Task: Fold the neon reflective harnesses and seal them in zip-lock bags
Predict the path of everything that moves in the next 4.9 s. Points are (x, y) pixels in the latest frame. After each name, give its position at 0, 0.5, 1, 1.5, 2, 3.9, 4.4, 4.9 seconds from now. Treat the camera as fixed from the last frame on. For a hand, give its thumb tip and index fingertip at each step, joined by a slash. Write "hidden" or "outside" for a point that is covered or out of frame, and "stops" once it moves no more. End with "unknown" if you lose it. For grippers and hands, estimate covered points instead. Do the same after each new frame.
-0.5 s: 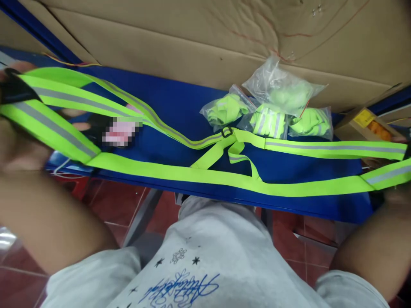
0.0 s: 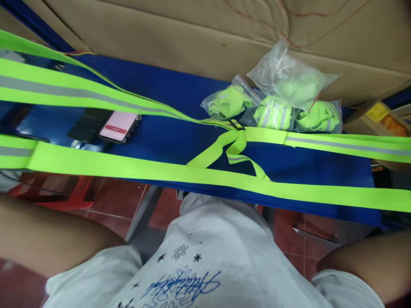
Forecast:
neon reflective harness with black buckle: hidden (240, 154) (249, 155) (253, 150) (262, 149) (245, 142) (251, 140) (248, 138)

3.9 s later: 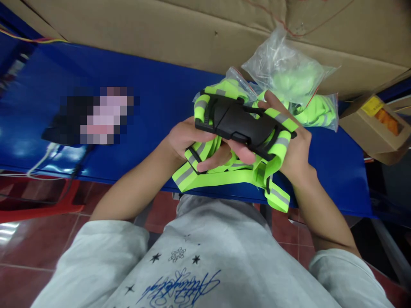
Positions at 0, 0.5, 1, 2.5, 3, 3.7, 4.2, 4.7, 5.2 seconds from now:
neon reflective harness with black buckle: (243, 141) (249, 139) (245, 137) (249, 122) (271, 103) (258, 141) (258, 140) (259, 142) (247, 145)
left hand: (219, 130)/(219, 160) (224, 128)/(244, 151) (234, 119)/(259, 144) (271, 123)/(260, 114) (268, 147)/(299, 148) (270, 140)/(271, 147) (273, 148)/(291, 158) (270, 155)/(272, 155) (259, 151)/(266, 147)
right hand: (269, 134)/(260, 100) (266, 140)/(255, 135) (283, 126)/(251, 147) (269, 105)/(265, 81) unknown

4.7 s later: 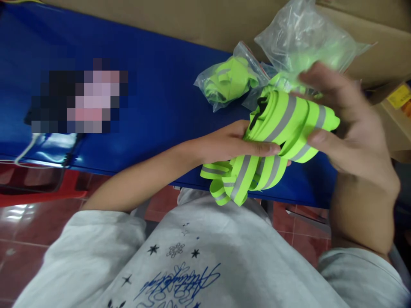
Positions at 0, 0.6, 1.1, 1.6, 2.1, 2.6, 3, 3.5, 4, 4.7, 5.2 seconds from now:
neon reflective harness with black buckle: (273, 137) (259, 139) (261, 143) (262, 135) (264, 135) (260, 136) (263, 140) (259, 142) (250, 133) (263, 143) (261, 131)
left hand: (286, 153)/(285, 151) (277, 149)/(283, 144) unknown
right hand: (292, 145)/(313, 59) (277, 141)/(261, 129) (273, 158)/(268, 106) (264, 146)/(267, 108) (270, 139)/(294, 73) (258, 161)/(274, 87) (260, 139)/(272, 119) unknown

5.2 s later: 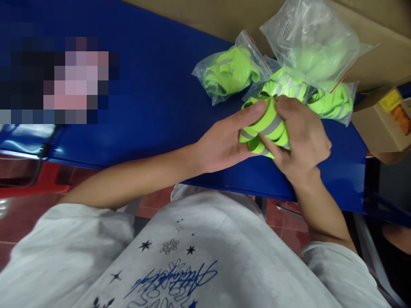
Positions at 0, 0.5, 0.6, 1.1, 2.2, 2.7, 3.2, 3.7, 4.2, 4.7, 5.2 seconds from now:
neon reflective harness with black buckle: (265, 127) (261, 110) (265, 119) (289, 120) (301, 112) (271, 121) (259, 124) (258, 127) (247, 126) (250, 126) (243, 130)
clear zip-lock bag: (313, 44) (313, 44) (313, 44) (313, 44) (247, 104) (221, 120) (216, 122) (218, 124) (213, 132) (222, 124) (219, 131)
left hand: (272, 111)/(277, 119) (260, 130)/(272, 95) (264, 148)/(289, 88) (267, 159)/(302, 52) (270, 145)/(293, 82) (260, 146)/(265, 93) (256, 140)/(264, 87) (264, 133)/(276, 93) (249, 150)/(257, 111) (250, 148)/(272, 102) (253, 146)/(256, 109)

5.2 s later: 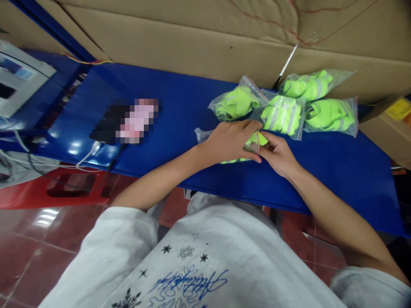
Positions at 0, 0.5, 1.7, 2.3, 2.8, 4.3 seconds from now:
neon reflective harness with black buckle: (247, 145) (242, 150) (229, 174) (233, 175) (229, 157) (228, 158)
clear zip-lock bag: (228, 147) (234, 150) (229, 173) (233, 173) (229, 155) (232, 154)
left hand: (258, 158)/(257, 128) (263, 156)/(270, 121) (151, 120)/(141, 99) (248, 154)/(247, 136) (239, 118)/(245, 132) (236, 119)/(242, 130)
right hand: (250, 145)/(250, 141) (254, 138)/(264, 134) (242, 158)/(237, 159) (252, 157)/(245, 155) (253, 144)/(261, 142) (269, 139)/(268, 143)

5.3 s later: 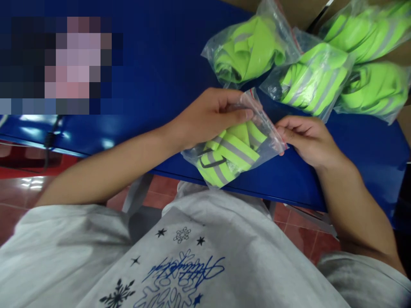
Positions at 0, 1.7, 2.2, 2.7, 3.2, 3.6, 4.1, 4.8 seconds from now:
neon reflective harness with black buckle: (232, 151) (235, 148) (237, 150) (238, 152) (239, 149) (239, 153) (241, 157) (241, 163)
clear zip-lock bag: (238, 142) (242, 138) (242, 141) (243, 143) (244, 140) (244, 143) (246, 149) (246, 158)
right hand: (273, 131)/(272, 138) (275, 137)/(279, 137) (270, 139)/(275, 139) (270, 138)/(275, 138) (271, 135)/(281, 137) (269, 136)/(275, 138) (270, 137)/(277, 141) (265, 135)/(271, 137)

